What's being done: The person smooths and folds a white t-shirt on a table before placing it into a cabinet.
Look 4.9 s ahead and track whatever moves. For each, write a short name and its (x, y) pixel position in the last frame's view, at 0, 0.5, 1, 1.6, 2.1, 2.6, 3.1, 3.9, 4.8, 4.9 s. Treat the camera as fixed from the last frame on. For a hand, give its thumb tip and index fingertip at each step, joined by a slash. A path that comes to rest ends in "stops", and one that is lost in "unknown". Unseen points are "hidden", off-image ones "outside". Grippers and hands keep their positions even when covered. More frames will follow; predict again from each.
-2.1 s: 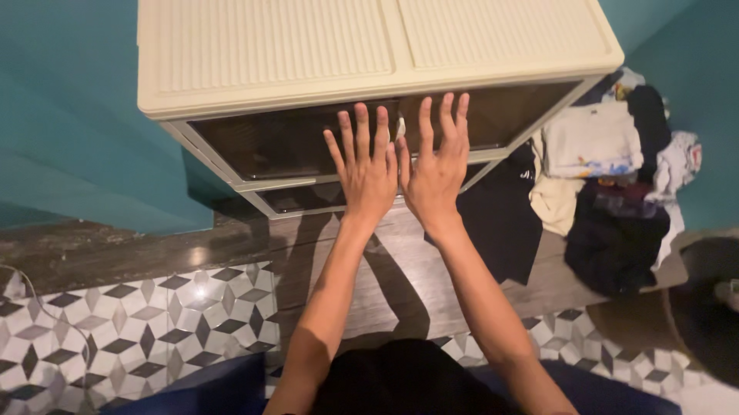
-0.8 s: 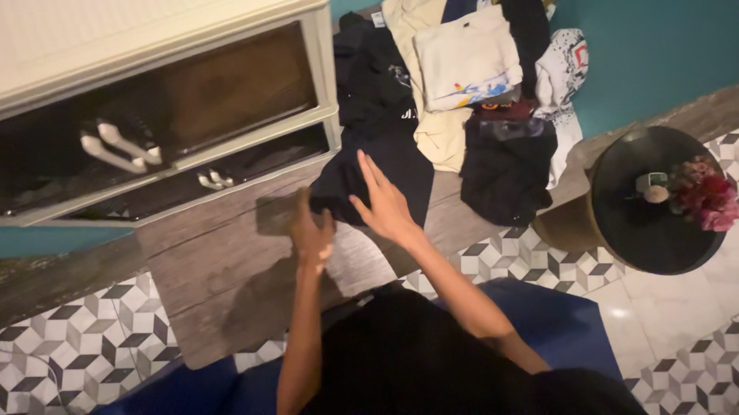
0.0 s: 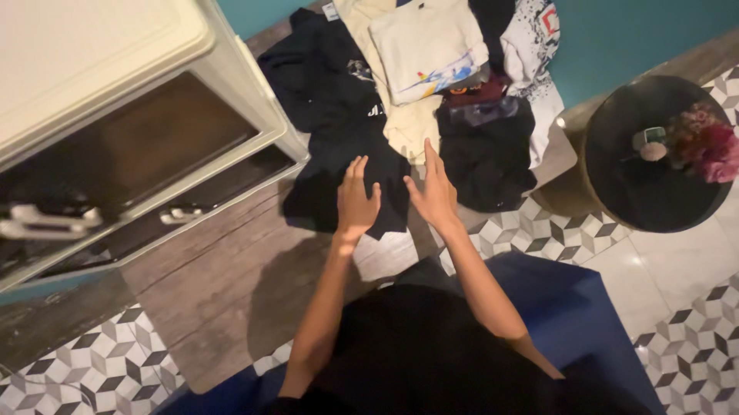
white t-shirt with blue lettering: (428, 48) (428, 48) (422, 58) (343, 61) (324, 214) (336, 272) (344, 266) (352, 251) (357, 254) (359, 254)
left hand: (378, 186)/(365, 158) (410, 60)/(403, 36) (419, 11)/(416, 5) (365, 115)/(372, 105) (273, 306)/(270, 307) (276, 347)/(248, 344) (290, 329)/(274, 320) (285, 342)/(265, 343) (261, 361)/(259, 364) (260, 369)/(256, 372)
right hand: (409, 180)/(431, 140) (456, 98)/(479, 56) (460, 89)/(474, 48) (402, 106)/(458, 16) (360, 255)/(346, 247) (342, 262)/(324, 241) (366, 241)/(373, 231) (395, 279)/(390, 233) (399, 288)/(400, 227) (400, 289)/(401, 229)

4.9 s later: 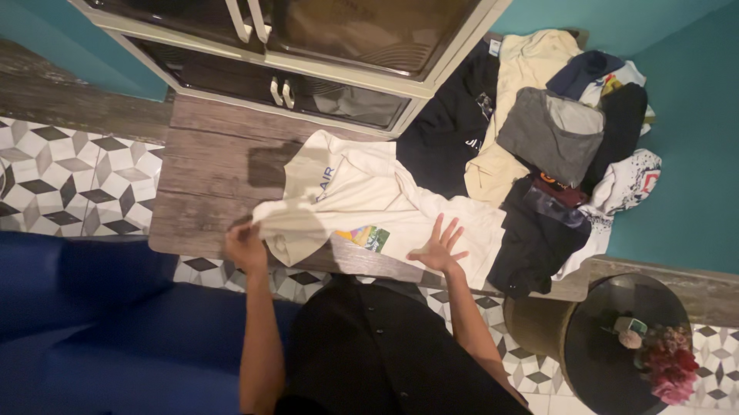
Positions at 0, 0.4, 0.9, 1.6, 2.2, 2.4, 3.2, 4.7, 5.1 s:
white t-shirt with blue lettering: (387, 210) (388, 210) (390, 211) (390, 217) (373, 215) (369, 218) (361, 216) (368, 216) (356, 206)
left hand: (257, 222)/(252, 222) (332, 243)/(324, 213) (328, 231)/(319, 224) (317, 240)/(310, 231) (310, 276)/(303, 272) (306, 281)/(297, 277) (316, 253)/(296, 232) (307, 220)/(293, 192) (303, 217)/(290, 190)
right hand: (406, 259)/(446, 216) (398, 259)/(446, 217) (385, 248)/(377, 208) (405, 269)/(412, 255) (434, 257)/(442, 248) (434, 271)/(438, 262) (444, 276)/(451, 240) (362, 174)/(383, 155) (369, 137)/(376, 127)

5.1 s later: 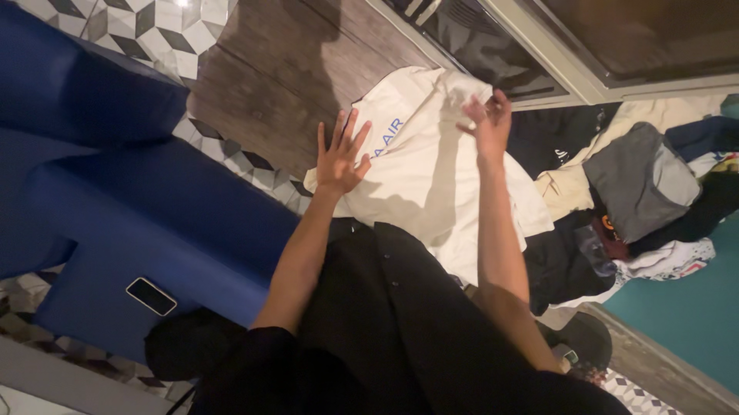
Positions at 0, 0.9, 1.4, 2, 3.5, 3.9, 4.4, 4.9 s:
white t-shirt with blue lettering: (427, 173) (441, 173) (442, 172) (440, 171) (456, 169) (448, 153) (448, 153) (440, 151)
left hand: (367, 157)/(369, 123) (369, 141)/(356, 107) (430, 112)/(444, 81) (384, 51)/(390, 54) (412, 47)/(414, 32) (387, 133)/(386, 95) (406, 87)/(394, 45) (401, 62)/(404, 34)
right hand: (484, 106)/(491, 94) (527, 218)/(552, 203) (529, 212)/(553, 199) (549, 211)/(562, 216) (603, 186)/(591, 184) (508, 195)/(530, 187) (475, 198)/(520, 196) (474, 197)/(517, 196)

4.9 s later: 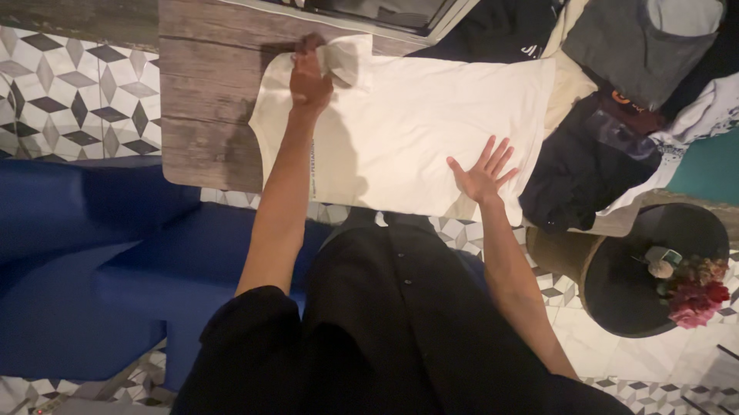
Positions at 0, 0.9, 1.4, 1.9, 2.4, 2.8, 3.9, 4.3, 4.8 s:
white t-shirt with blue lettering: (398, 129) (401, 126) (406, 132) (405, 130) (404, 128) (404, 128) (405, 145) (411, 150) (404, 150)
left hand: (321, 66)/(311, 39) (334, 66)/(325, 46) (338, 61)/(331, 54) (332, 56)/(322, 44) (300, 34)/outside (341, 108)/(315, 75) (317, 130)/(297, 98) (314, 131)/(297, 100) (311, 131)/(293, 100)
right hand: (447, 160)/(497, 139) (447, 159)/(498, 138) (449, 159)/(500, 139) (448, 161)/(499, 141) (450, 160)/(500, 141) (448, 160)/(498, 140) (352, 71)/(357, 43) (351, 79)/(355, 69) (341, 52)/(338, 66)

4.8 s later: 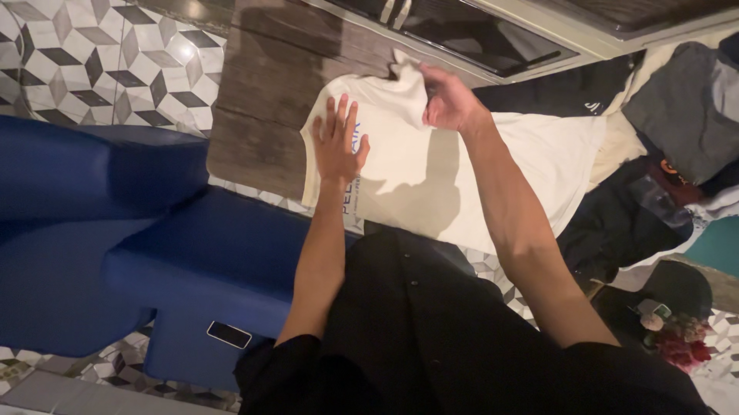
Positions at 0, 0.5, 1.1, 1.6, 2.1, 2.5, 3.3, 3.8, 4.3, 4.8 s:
left hand: (364, 137)/(355, 104) (363, 138)/(354, 103) (362, 137)/(353, 102) (362, 137)/(353, 103) (361, 135)/(352, 100) (361, 136)/(353, 99) (382, 198)/(368, 169) (327, 237)/(307, 213) (320, 224)/(296, 208) (321, 249)/(314, 229)
right hand: (423, 65)/(412, 77) (439, 75)/(441, 74) (410, 84)/(425, 86) (419, 65)/(430, 56) (414, 45)/(424, 20) (458, 124)/(492, 87) (492, 223)/(539, 204) (501, 245)/(541, 226) (482, 301)/(515, 278) (424, 327)/(455, 310)

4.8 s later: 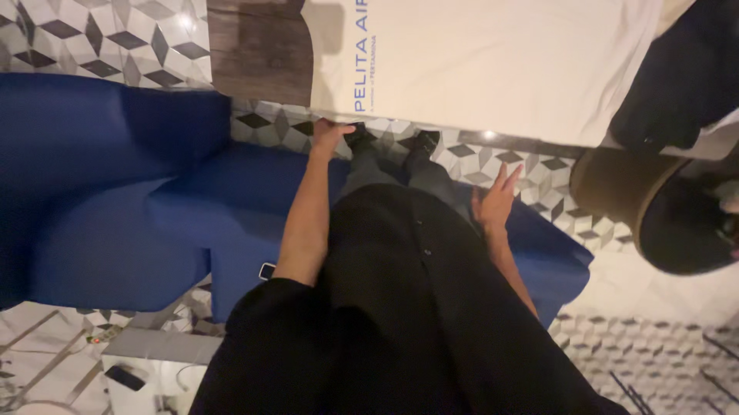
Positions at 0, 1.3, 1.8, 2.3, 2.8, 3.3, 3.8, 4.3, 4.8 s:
white t-shirt with blue lettering: (473, 58) (420, 74) (427, 70) (425, 69) (431, 60) (430, 45) (422, 34) (419, 38) (425, 27)
left hand: (354, 125)/(344, 107) (331, 150)/(329, 121) (331, 133)/(336, 134) (323, 136)/(330, 120) (330, 135)/(337, 131) (313, 69)/(322, 66) (305, 85)/(288, 66) (299, 108)/(293, 108) (347, 69)/(343, 27)
right hand: (474, 187)/(507, 161) (379, 150)/(376, 146) (394, 156)/(413, 133) (393, 172)/(386, 142) (396, 139)/(392, 133) (390, 47)/(386, 49) (379, 64)/(396, 54) (383, 71)/(395, 69) (354, 70)/(374, 34)

